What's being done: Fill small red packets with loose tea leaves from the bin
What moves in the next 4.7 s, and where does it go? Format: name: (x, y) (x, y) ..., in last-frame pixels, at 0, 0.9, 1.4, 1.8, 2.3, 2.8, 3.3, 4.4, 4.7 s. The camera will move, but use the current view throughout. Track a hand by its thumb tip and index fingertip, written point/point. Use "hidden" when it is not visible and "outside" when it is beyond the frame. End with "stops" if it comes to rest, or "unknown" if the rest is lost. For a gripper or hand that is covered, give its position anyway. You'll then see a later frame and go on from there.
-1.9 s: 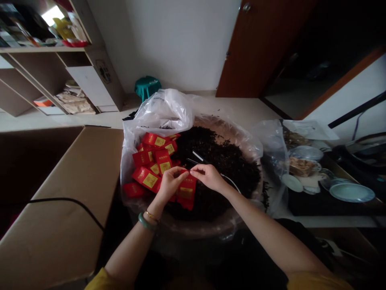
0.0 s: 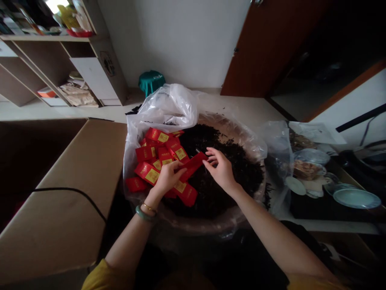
red tea packet with yellow label: (192, 166) (193, 171) (196, 172) (196, 168) (196, 177) (195, 172) (196, 175) (184, 167) (186, 167)
left hand: (186, 170)/(185, 170) (191, 173)/(188, 173) (192, 174)/(193, 176) (191, 172)/(190, 173) (190, 172)/(188, 171) (194, 181)/(194, 164) (192, 181)/(196, 165) (186, 171)/(186, 158) (186, 174)/(186, 160)
right hand: (204, 161)/(201, 152) (202, 164)/(197, 153) (198, 168)/(202, 175) (195, 172)/(194, 169) (192, 178)/(188, 180) (193, 173)/(189, 173) (199, 162)/(182, 172) (202, 192)/(193, 170) (199, 191)/(188, 175)

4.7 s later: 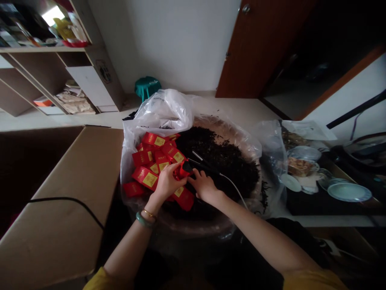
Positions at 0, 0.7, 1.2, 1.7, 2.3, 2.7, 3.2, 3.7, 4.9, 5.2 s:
red tea packet with yellow label: (183, 170) (184, 171) (188, 174) (188, 175) (188, 175) (188, 173) (188, 171) (183, 171) (186, 174) (196, 178)
handful of dark tea leaves: hidden (207, 167) (203, 171) (202, 170) (199, 170) (199, 169) (194, 167) hidden hidden hidden
left hand: (183, 176)/(182, 163) (185, 178)/(184, 164) (188, 181)/(189, 167) (190, 182)/(190, 167) (189, 181)/(189, 166) (189, 181)/(189, 165) (186, 178)/(186, 163) (185, 177)/(184, 163) (189, 178)/(190, 166) (196, 184)/(195, 166)
right hand: (197, 193)/(185, 178) (202, 174)/(198, 166) (200, 177)/(193, 169) (201, 173)/(195, 164) (199, 173)/(191, 166) (198, 175)/(189, 163) (202, 175)/(194, 164) (200, 190)/(191, 182) (194, 178)/(188, 169) (197, 167)/(199, 169)

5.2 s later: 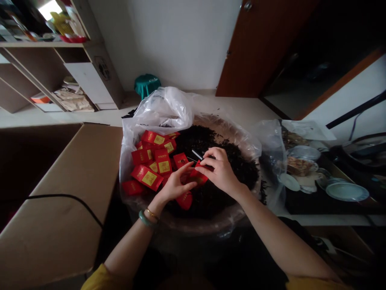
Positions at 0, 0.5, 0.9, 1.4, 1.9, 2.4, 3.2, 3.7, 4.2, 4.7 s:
red tea packet with yellow label: (195, 176) (200, 177) (197, 175) (202, 167) (196, 171) (187, 174) (186, 187) (187, 175) (192, 182) (190, 182)
left hand: (196, 182)/(195, 165) (198, 184)/(195, 174) (192, 173)/(189, 171) (194, 178)/(189, 181) (193, 176)/(187, 163) (192, 178)/(190, 168) (189, 172)/(188, 174) (197, 182)/(194, 177) (200, 191)/(192, 186) (200, 189)/(195, 184)
right hand: (197, 166)/(199, 168) (199, 162)/(199, 166) (201, 160)/(200, 164) (207, 155)/(208, 164) (195, 171)/(192, 169) (194, 179)/(193, 181) (192, 170)/(191, 172) (193, 175)/(190, 168) (195, 182)/(201, 188) (196, 167)/(194, 169)

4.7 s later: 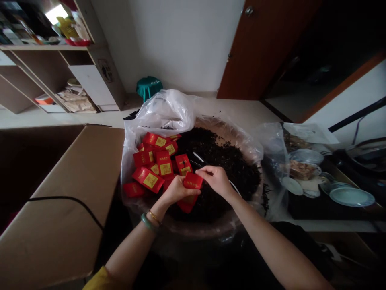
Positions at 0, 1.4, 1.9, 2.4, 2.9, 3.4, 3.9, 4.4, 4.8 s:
red tea packet with yellow label: (192, 185) (187, 184) (187, 185) (186, 186) (185, 186) (185, 187) (194, 187) (172, 151) (180, 152)
red tea packet with yellow label: (186, 205) (186, 205) (186, 205) (186, 205) (186, 205) (186, 205) (186, 205) (180, 196) (178, 197)
black handheld heat sealer with white cord: (202, 162) (194, 172) (196, 172) (195, 173) (196, 173) (209, 163) stops
left hand: (202, 193)/(197, 187) (197, 181)/(195, 177) (196, 180)/(193, 179) (190, 173)/(190, 172) (192, 174)/(190, 168) (189, 170)/(187, 174) (195, 177)/(191, 182) (163, 158)/(154, 153) (168, 162)/(162, 155)
right hand: (198, 169)/(196, 172) (199, 176)/(192, 171) (201, 176)/(195, 169) (199, 178)/(193, 171) (196, 176)/(190, 172) (209, 166)/(208, 159) (194, 168)/(194, 174) (181, 195)/(184, 188) (181, 201)/(183, 190)

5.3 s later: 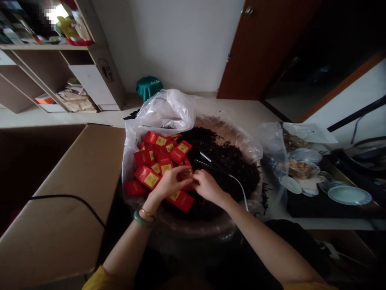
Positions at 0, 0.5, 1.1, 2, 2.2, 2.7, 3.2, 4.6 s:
red tea packet with yellow label: (187, 180) (193, 173) (196, 174) (195, 178) (197, 178) (197, 174) (194, 176) (191, 172)
left hand: (190, 178)/(191, 170) (191, 172)/(191, 176) (192, 175)/(194, 172) (191, 175)/(191, 175) (191, 174)/(191, 176) (195, 185)/(196, 166) (191, 181)/(193, 168) (190, 179)/(188, 165)
right hand: (190, 185)/(186, 186) (201, 166)/(197, 156) (199, 167)/(203, 171) (190, 181)/(194, 187) (189, 182)/(191, 187) (195, 171)/(188, 175) (207, 162)/(193, 178) (210, 177)/(206, 172)

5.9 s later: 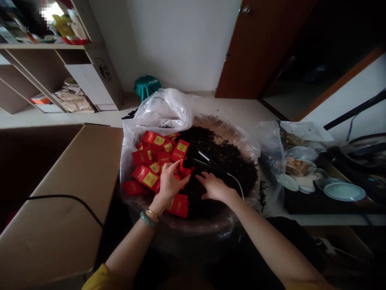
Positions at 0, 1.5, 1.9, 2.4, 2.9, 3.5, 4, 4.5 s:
red tea packet with yellow label: (183, 170) (186, 174) (191, 179) (187, 176) (191, 175) (192, 180) (190, 184) (188, 185)
left hand: (187, 173)/(182, 160) (190, 179)/(188, 163) (194, 184)/(191, 165) (192, 181)/(184, 160) (193, 177)/(191, 168) (193, 175)/(193, 175) (198, 182)/(196, 176) (197, 180)/(195, 176)
right hand: (202, 194)/(195, 178) (192, 175)/(188, 165) (201, 171)/(199, 172) (194, 182)/(191, 174) (197, 177)/(196, 172) (196, 175)/(195, 174) (193, 173)/(194, 177) (204, 167)/(205, 156)

